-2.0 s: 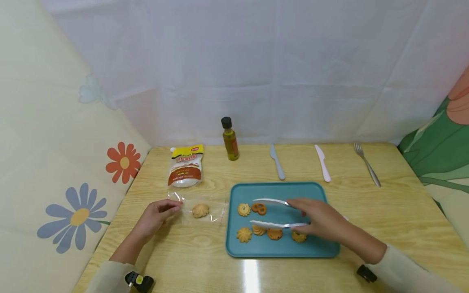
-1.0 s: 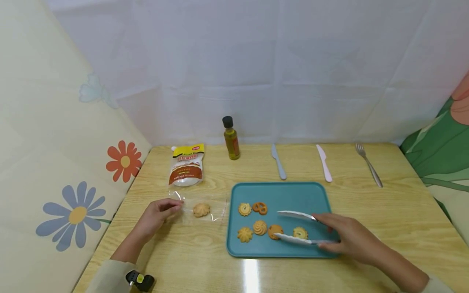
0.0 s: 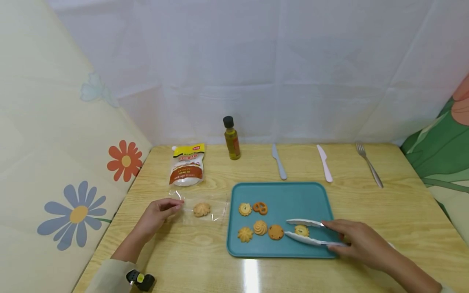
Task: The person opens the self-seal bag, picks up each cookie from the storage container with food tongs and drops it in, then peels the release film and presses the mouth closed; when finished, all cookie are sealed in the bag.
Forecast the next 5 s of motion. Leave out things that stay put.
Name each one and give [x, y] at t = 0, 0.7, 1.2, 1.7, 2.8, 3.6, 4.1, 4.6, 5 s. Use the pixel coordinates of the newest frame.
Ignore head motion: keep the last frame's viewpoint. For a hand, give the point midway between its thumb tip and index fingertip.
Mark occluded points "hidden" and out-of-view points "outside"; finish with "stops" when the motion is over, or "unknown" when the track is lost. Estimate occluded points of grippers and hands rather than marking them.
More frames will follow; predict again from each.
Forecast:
white food tongs: [324, 234] [321, 231] [314, 223] [296, 213] [245, 204] [227, 200] [222, 203] [227, 203] [237, 202]
pale ring cookie: [302, 231] [299, 228] [293, 221] [275, 213] [227, 205] [207, 202] stops
right hand: [306, 232] [304, 229] [298, 221] [280, 213] [227, 203] [208, 198] [208, 200] [214, 201] [222, 200]

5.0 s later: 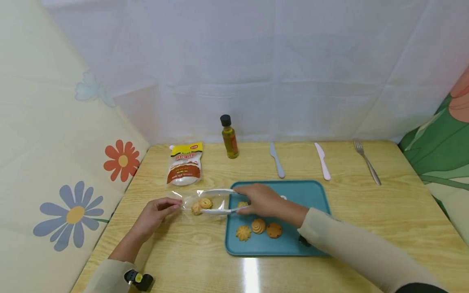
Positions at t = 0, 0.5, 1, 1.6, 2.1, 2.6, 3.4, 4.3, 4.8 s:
white food tongs: [235, 201] [249, 202] [266, 203] [282, 207] [287, 208] [287, 208] [287, 208] [275, 199] [255, 198]
pretzel-shaped cookie: [258, 206] [258, 206] [258, 206] [258, 206] [258, 206] [258, 206] [260, 206] [246, 200] [227, 198]
right hand: [220, 200] [233, 201] [251, 203] [267, 205] [270, 207] [271, 207] [271, 206] [259, 200] [237, 197]

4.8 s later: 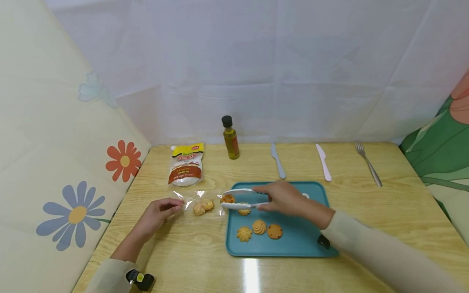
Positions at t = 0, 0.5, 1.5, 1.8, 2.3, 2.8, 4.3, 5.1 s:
white food tongs: [256, 199] [237, 201] [224, 202] [228, 202] [239, 203] [251, 206] [295, 230] [305, 233]
pretzel-shaped cookie: [228, 199] [211, 202] [199, 204] stops
right hand: [239, 198] [221, 199] [209, 201] [212, 201] [224, 202] [236, 206] [279, 228] [288, 232]

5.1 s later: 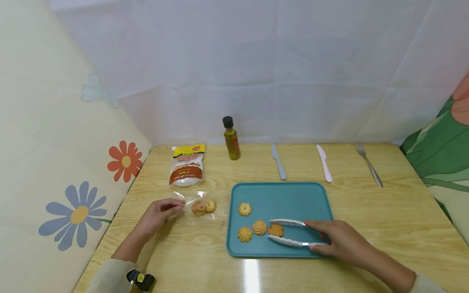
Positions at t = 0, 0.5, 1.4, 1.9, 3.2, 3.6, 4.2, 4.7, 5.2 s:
white food tongs: [306, 234] [305, 232] [292, 210] [269, 203] [222, 205] [223, 206] [233, 206] [249, 206] [265, 211]
flat brown scalloped cookie: [276, 231] [276, 228] [262, 208] [242, 203] [199, 206] stops
right hand: [289, 233] [289, 231] [276, 209] [254, 203] [209, 203] [209, 204] [218, 205] [234, 205] [251, 210]

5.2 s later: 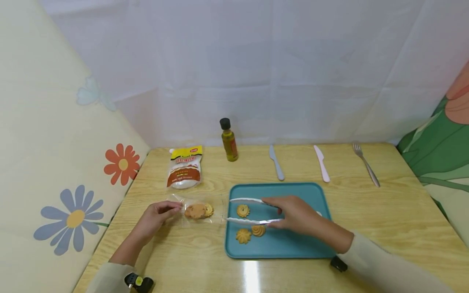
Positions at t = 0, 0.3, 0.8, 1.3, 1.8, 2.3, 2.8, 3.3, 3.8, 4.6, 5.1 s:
white food tongs: [263, 212] [275, 219] [286, 226] [287, 227] [287, 228] [285, 222] [265, 210] [238, 205] [223, 205] [223, 206] [234, 206]
golden swirl cookie: [258, 230] [258, 230] [258, 230] [259, 226] [259, 225] [257, 221] [238, 210] [214, 205] [199, 205] stops
right hand: [249, 212] [259, 219] [269, 226] [271, 226] [270, 226] [268, 222] [249, 210] [222, 204] [208, 203] [208, 204] [219, 205]

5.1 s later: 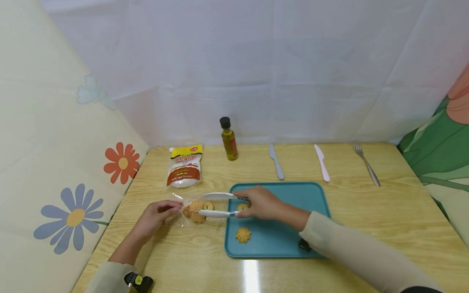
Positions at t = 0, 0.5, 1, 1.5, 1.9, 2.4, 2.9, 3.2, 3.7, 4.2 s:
white food tongs: [234, 205] [246, 209] [259, 209] [267, 209] stops
right hand: [219, 204] [232, 208] [243, 209] [250, 209] stops

